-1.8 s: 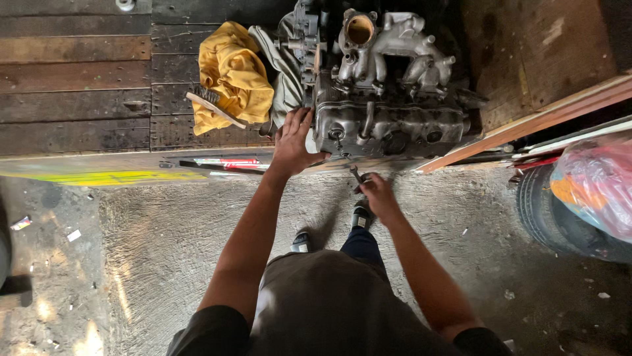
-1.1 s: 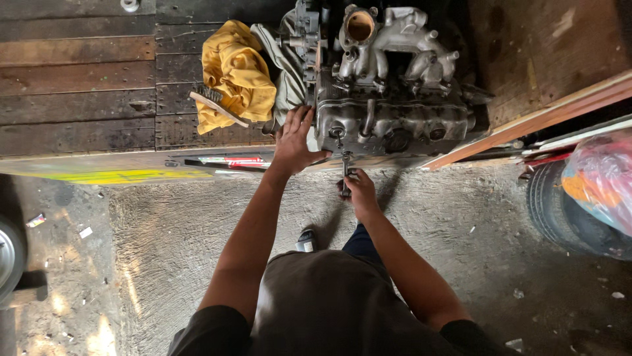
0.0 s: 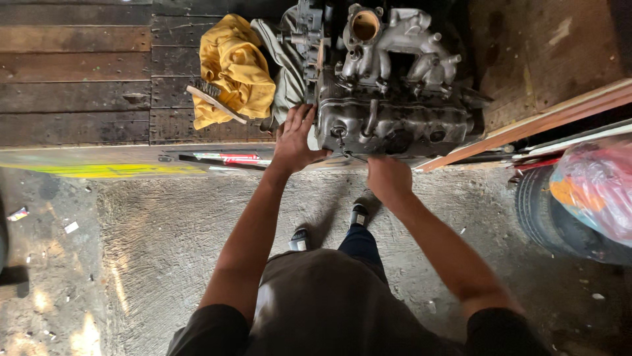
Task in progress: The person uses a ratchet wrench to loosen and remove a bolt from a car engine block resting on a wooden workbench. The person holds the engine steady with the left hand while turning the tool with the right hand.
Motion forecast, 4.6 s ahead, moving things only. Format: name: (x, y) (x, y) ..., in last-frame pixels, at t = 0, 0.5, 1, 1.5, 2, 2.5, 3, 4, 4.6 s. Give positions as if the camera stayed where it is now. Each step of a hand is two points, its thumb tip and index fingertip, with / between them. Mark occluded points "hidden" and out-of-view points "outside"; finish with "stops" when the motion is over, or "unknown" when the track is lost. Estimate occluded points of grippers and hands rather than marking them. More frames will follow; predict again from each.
metal wrench: (363, 159) (365, 165) (346, 176) (341, 173) (357, 167) (363, 156) (371, 174) (337, 176) (335, 175)
left hand: (329, 158)/(314, 106) (330, 157)/(313, 104) (329, 158)/(314, 105) (329, 158)/(312, 106) (329, 158)/(311, 106) (329, 156)/(313, 103) (328, 156)/(312, 104) (320, 159)/(303, 109) (317, 159)/(301, 108)
right hand: (372, 167)/(373, 168) (373, 171)/(376, 172) (347, 181)/(343, 183) (341, 176)/(338, 176) (358, 171)/(360, 172) (366, 161)/(373, 159) (376, 181)/(376, 179) (339, 182)/(339, 179) (337, 181)/(336, 178)

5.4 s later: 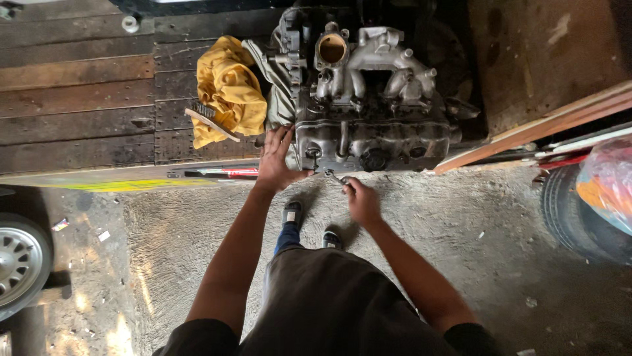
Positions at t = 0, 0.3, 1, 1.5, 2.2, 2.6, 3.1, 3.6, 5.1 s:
metal wrench: (342, 182) (346, 173) (362, 183) (338, 189) (347, 178) (347, 175) (367, 185) (340, 195) (344, 179)
right hand: (344, 186)/(345, 180) (357, 185)/(355, 179) (364, 190)/(364, 190) (340, 195)/(340, 192) (350, 181)/(352, 177) (354, 178)/(354, 176) (373, 193)/(373, 186) (342, 199)/(342, 197) (347, 183)/(350, 179)

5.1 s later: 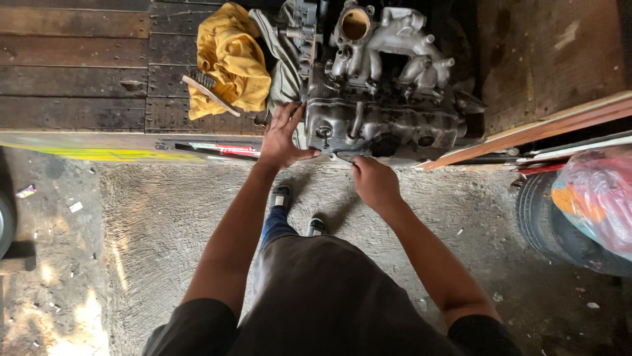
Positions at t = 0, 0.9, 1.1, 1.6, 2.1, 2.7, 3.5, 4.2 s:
metal wrench: (349, 162) (339, 170) (340, 169) (352, 161) (351, 151) (351, 176) (337, 169) (349, 160)
right hand: (352, 167)/(355, 163) (338, 176)/(339, 173) (339, 175)/(340, 171) (355, 166)/(361, 160) (356, 160)/(358, 157) (351, 180)/(352, 176) (338, 172)/(337, 169) (355, 166)/(356, 162)

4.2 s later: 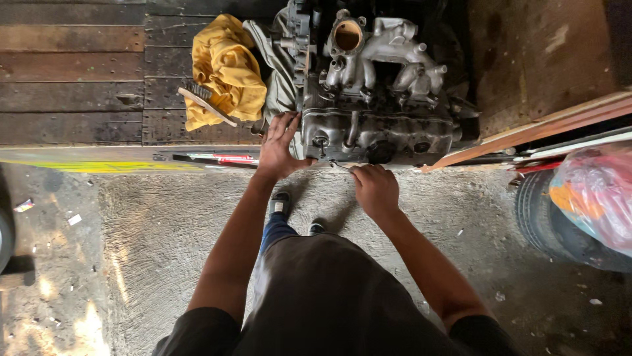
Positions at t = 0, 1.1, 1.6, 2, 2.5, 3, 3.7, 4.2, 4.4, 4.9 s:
right hand: (353, 175)/(354, 171) (339, 178)/(341, 176) (334, 174)/(334, 173) (341, 178)/(342, 175) (352, 171)/(361, 170) (357, 177)/(360, 170) (343, 186)/(341, 185) (341, 182)/(340, 179) (340, 184)/(340, 182) (357, 176)/(364, 176)

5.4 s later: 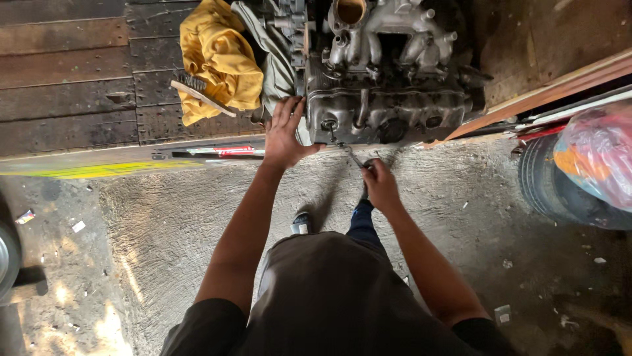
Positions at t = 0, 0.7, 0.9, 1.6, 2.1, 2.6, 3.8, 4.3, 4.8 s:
metal wrench: (358, 162) (347, 157) (340, 159) (362, 153) (359, 168) (355, 159) (382, 163) (352, 164) (349, 164)
right hand: (363, 169)/(367, 167) (350, 162)/(349, 162) (342, 164)/(338, 165) (368, 158)/(371, 150) (363, 173)/(365, 174) (358, 163)/(360, 162) (386, 171)/(383, 171) (356, 175)/(355, 171) (352, 172)/(353, 168)

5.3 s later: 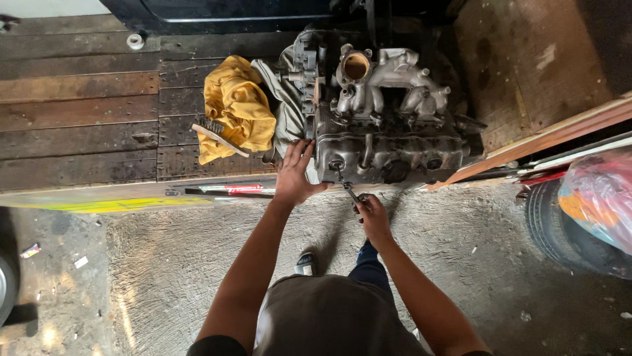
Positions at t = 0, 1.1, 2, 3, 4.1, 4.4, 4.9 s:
metal wrench: (355, 199) (373, 197) (354, 197) (372, 184) (354, 199) (360, 197) (363, 181)
right hand: (358, 204)/(358, 203) (382, 204)/(382, 203) (355, 202)/(357, 206) (384, 188)/(385, 182) (357, 205)/(356, 202) (364, 202)/(364, 200) (373, 186)/(368, 180)

